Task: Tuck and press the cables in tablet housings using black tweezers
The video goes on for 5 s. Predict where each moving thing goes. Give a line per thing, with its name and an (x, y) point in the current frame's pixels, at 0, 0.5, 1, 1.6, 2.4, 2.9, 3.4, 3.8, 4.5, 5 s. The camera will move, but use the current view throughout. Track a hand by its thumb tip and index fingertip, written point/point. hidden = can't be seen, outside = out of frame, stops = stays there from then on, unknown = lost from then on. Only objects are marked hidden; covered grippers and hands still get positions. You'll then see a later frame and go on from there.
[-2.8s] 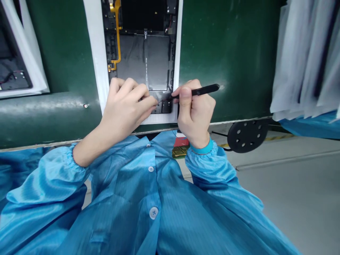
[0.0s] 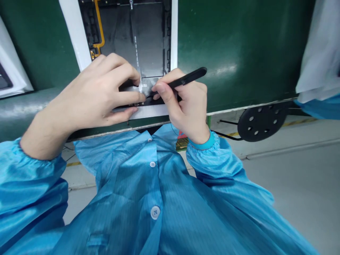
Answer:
black tweezers: (176, 84) (173, 75) (191, 65) (197, 66) (201, 65) (197, 64) (196, 66) (194, 69) (194, 70) (192, 71)
left hand: (138, 107)/(141, 101) (134, 103)/(142, 99) (138, 107)/(146, 97) (141, 105)/(147, 94) (144, 102)/(148, 94) (148, 103)/(151, 91) (148, 101)/(154, 92) (149, 105)/(146, 89) (145, 105)/(144, 89) (149, 102)/(147, 90)
right hand: (157, 85)/(151, 95) (152, 81)/(151, 93) (168, 65)/(162, 87) (178, 67)/(167, 87) (177, 67)/(166, 87) (178, 64)/(166, 82) (178, 68)/(167, 88) (173, 71)/(168, 93) (174, 71)/(164, 91) (170, 74)/(164, 91)

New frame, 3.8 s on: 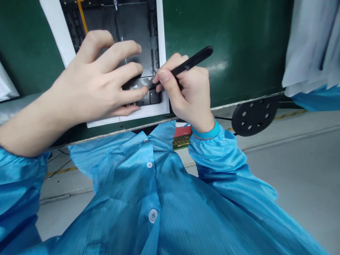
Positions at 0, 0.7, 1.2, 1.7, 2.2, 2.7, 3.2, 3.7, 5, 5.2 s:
black tweezers: (181, 69) (181, 69) (179, 71) (181, 71) (172, 83) (176, 77) (182, 68) (199, 58) (188, 61) (191, 60)
left hand: (140, 106)/(138, 90) (137, 107)/(135, 90) (140, 103)/(139, 91) (137, 106)/(136, 86) (137, 108)/(136, 87) (134, 106)/(134, 87) (136, 105)/(145, 85) (125, 101)/(136, 79) (106, 116)/(105, 127) (109, 117)/(104, 126)
right hand: (159, 72)/(158, 93) (160, 71)/(155, 91) (157, 74)/(154, 92) (161, 73)/(154, 90) (151, 86)/(153, 95) (159, 77)/(152, 90) (165, 68)/(156, 85) (181, 55)/(165, 79) (173, 57)/(161, 81) (178, 54)/(161, 78)

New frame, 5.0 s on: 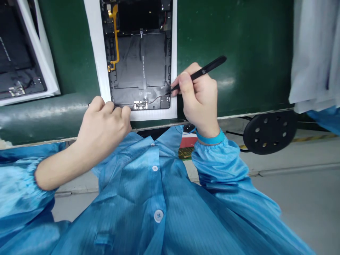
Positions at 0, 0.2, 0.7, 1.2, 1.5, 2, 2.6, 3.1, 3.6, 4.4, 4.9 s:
black tweezers: (197, 75) (199, 74) (201, 74) (202, 74) (200, 76) (214, 73) (177, 72) (153, 68) (229, 71) (252, 75) (241, 75)
black tablet housing on white sheet: (138, 47) (138, 47) (138, 47) (138, 47) (138, 47) (138, 47) (116, 53) outside outside stops
left hand: (123, 115)/(121, 125) (126, 116)/(120, 123) (127, 116)/(116, 123) (125, 94)/(121, 101) (115, 105)/(114, 91) (80, 75)/(83, 73) (83, 53)/(86, 56) outside outside outside unknown
right hand: (184, 72)/(172, 90) (188, 70)/(173, 88) (186, 71)/(174, 88) (184, 72)/(174, 87) (184, 73)/(172, 86) (229, 47)/(196, 63) (184, 44)/(167, 63) (157, 43)/(148, 66) (242, 50)/(195, 83) (242, 69)/(222, 71) (250, 61)/(213, 86)

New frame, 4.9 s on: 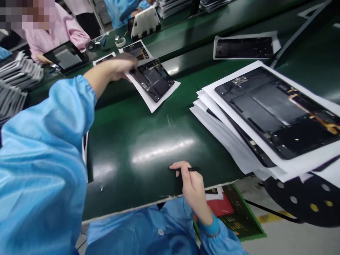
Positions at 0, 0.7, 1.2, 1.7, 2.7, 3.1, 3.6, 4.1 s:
black tweezers: (185, 169) (151, 177) (146, 182) (151, 182) (150, 196) (150, 195) (149, 196) (150, 191)
black tablet housing on white sheet: (157, 107) (128, 172) (130, 167) stops
right hand: (184, 164)/(175, 174) (143, 178)/(145, 179) (137, 186)/(144, 190) (143, 183)/(146, 189) (142, 197)/(143, 199) (139, 197)/(141, 199) (137, 200)/(142, 202) (138, 198)/(142, 195)

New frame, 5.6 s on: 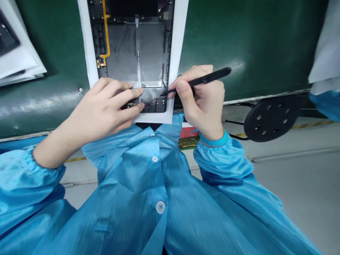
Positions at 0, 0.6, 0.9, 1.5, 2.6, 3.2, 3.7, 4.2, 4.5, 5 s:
black tweezers: (195, 82) (194, 89) (203, 85) (228, 70) (223, 55) (275, 55) (281, 51) (288, 46) (294, 43) (189, 64)
black tablet housing on white sheet: (133, 40) (133, 40) (133, 40) (133, 40) hidden outside stops
left hand: (136, 116)/(143, 114) (131, 117)/(142, 109) (90, 91)/(90, 64) (72, 50)/(75, 49) outside unknown
right hand: (178, 82)/(169, 95) (179, 88)/(170, 97) (185, 85)/(173, 96) (217, 66)/(195, 89) (222, 29)/(193, 74) (307, 24)/(233, 69) unknown

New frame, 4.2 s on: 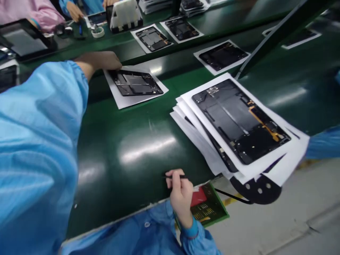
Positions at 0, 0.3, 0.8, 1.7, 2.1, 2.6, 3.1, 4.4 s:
black tweezers: (176, 177) (174, 180) (130, 197) (133, 191) (131, 200) (127, 202) (127, 202) (126, 196)
black tablet housing on white sheet: (129, 108) (106, 140) (99, 184) (101, 174) stops
right hand: (176, 170)/(166, 180) (171, 177)/(163, 177) (117, 203)/(125, 196) (124, 194)/(126, 195) (122, 202)/(122, 205) (118, 204)/(119, 206) (116, 207)/(118, 205) (114, 206)/(119, 204)

